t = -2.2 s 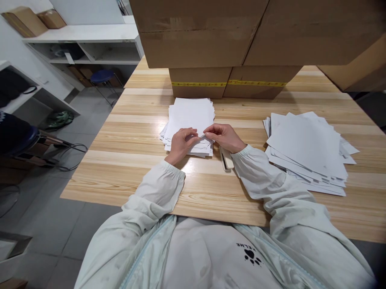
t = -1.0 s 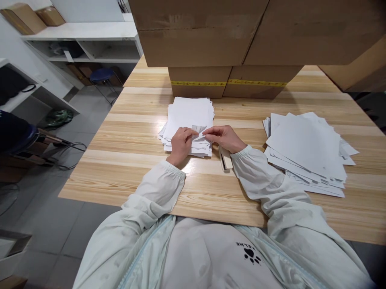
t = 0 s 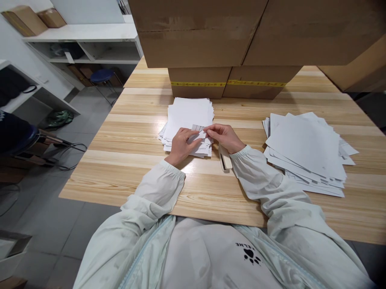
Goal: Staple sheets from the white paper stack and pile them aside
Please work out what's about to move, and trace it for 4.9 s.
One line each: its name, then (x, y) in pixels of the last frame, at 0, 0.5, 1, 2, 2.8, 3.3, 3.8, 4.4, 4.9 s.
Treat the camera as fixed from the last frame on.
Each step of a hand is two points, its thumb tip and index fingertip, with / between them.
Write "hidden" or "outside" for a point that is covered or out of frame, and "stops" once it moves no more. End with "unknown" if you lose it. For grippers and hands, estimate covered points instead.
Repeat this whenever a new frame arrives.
set of white paper sheets: (190, 118) (193, 124) (222, 129) (204, 140) (203, 147) (215, 153) (215, 184) (220, 188) (249, 205)
left hand: (199, 138)/(199, 134) (209, 148)/(211, 151) (167, 131)/(175, 119) (184, 131)/(198, 130) (176, 128)/(196, 129) (196, 156)/(202, 140) (205, 184)/(203, 160) (230, 193)/(216, 185) (230, 197)/(217, 193)
right hand: (205, 132)/(204, 132) (213, 117)/(212, 135) (227, 123)/(226, 115) unknown

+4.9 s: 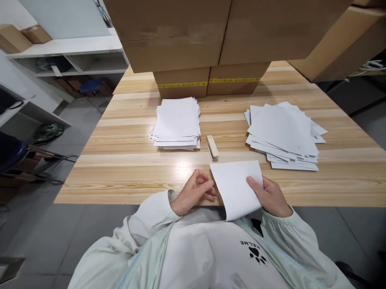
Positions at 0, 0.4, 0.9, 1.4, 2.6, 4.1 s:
set of white paper sheets: (237, 187) (239, 182) (246, 186) (240, 194) (278, 128) (277, 126)
left hand: (215, 178)/(205, 178) (225, 177)/(224, 173) (223, 178)/(225, 173) (221, 178)/(224, 172) (178, 135)/(179, 129) (178, 126)/(178, 122)
right hand: (247, 177)/(246, 183) (242, 162)/(243, 169) (232, 129)/(226, 129) (200, 134)/(196, 131) (292, 131)/(296, 129) (196, 129)/(195, 126)

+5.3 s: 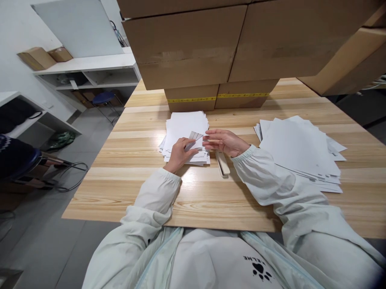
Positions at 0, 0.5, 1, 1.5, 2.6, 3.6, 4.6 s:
set of white paper sheets: (187, 131) (187, 131) (187, 131) (187, 131) (187, 128) (217, 130) (221, 163)
left hand: (198, 150)/(196, 142) (197, 150)/(196, 142) (192, 145)/(194, 145) (190, 144)/(191, 145) (185, 139)/(179, 134) (163, 137)/(184, 140) (189, 150)/(202, 150)
right hand: (208, 137)/(207, 134) (208, 137)/(206, 134) (204, 143)/(206, 139) (203, 141)/(202, 140) (198, 141)/(197, 139) (231, 148)/(230, 142) (240, 168)/(240, 174)

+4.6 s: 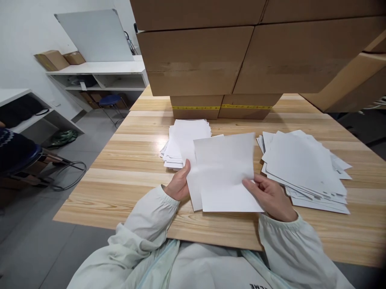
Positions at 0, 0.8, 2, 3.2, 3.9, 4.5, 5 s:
set of white paper sheets: (223, 173) (224, 189) (257, 228) (255, 236) (283, 189) (302, 162) (302, 162)
left hand: (191, 157)/(205, 158) (214, 190)/(210, 182) (245, 230)/(231, 218) (239, 220)/(242, 210) (222, 213)/(233, 211) (198, 157)/(200, 151) (199, 157)/(198, 149)
right hand: (243, 181)/(242, 187) (231, 200)/(230, 197) (270, 225)/(271, 237) (211, 158)/(208, 150) (283, 213)/(282, 214) (313, 179)/(322, 173) (214, 153)/(212, 154)

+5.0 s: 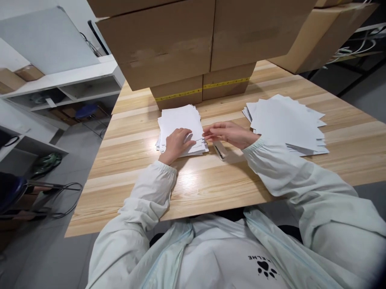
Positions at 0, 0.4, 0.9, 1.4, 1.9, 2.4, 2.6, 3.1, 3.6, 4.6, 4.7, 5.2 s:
set of white paper sheets: (180, 124) (180, 124) (180, 127) (181, 126) (181, 126) (181, 126) (181, 126) (181, 126) (181, 126) (195, 129) (198, 132) (224, 151)
left hand: (194, 141)/(191, 135) (195, 143)/(191, 135) (183, 132)/(184, 128) (189, 138)/(192, 134) (194, 142)/(191, 134) (194, 142)/(190, 134) (194, 141)/(190, 134) (192, 139)/(190, 134) (192, 139)/(190, 134) (206, 147)/(208, 150) (210, 151)/(213, 154) (202, 141)/(190, 122)
right hand: (207, 132)/(205, 133) (199, 132)/(199, 130) (202, 126)/(201, 125) (203, 138)/(201, 135) (200, 134)/(199, 133) (200, 138)/(197, 134) (200, 138)/(198, 134) (200, 136)/(197, 135) (198, 131)/(199, 135) unknown

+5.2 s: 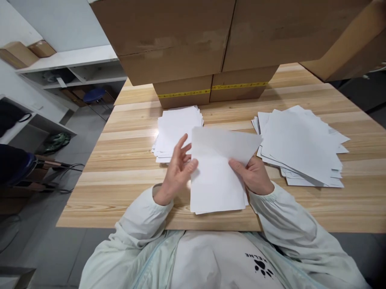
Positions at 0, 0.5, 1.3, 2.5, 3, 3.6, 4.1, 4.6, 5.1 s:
set of white paper sheets: (220, 169) (215, 174) (215, 175) (215, 175) (214, 175) (224, 173) (213, 169) (213, 173) (216, 179)
left hand: (195, 158)/(186, 134) (195, 164)/(177, 142) (195, 164)/(177, 144) (193, 162)/(190, 157) (193, 161)/(178, 146) (194, 162)/(207, 162) (190, 157)/(201, 156) (190, 157)/(203, 156) (199, 166)/(208, 162)
right hand: (230, 160)/(226, 158) (227, 163)/(231, 144) (227, 166)/(236, 142) (230, 166)/(242, 143) (231, 165)/(235, 150) (242, 162)/(239, 161) (301, 142)/(280, 139) (271, 148)/(259, 149) (231, 165)/(237, 169)

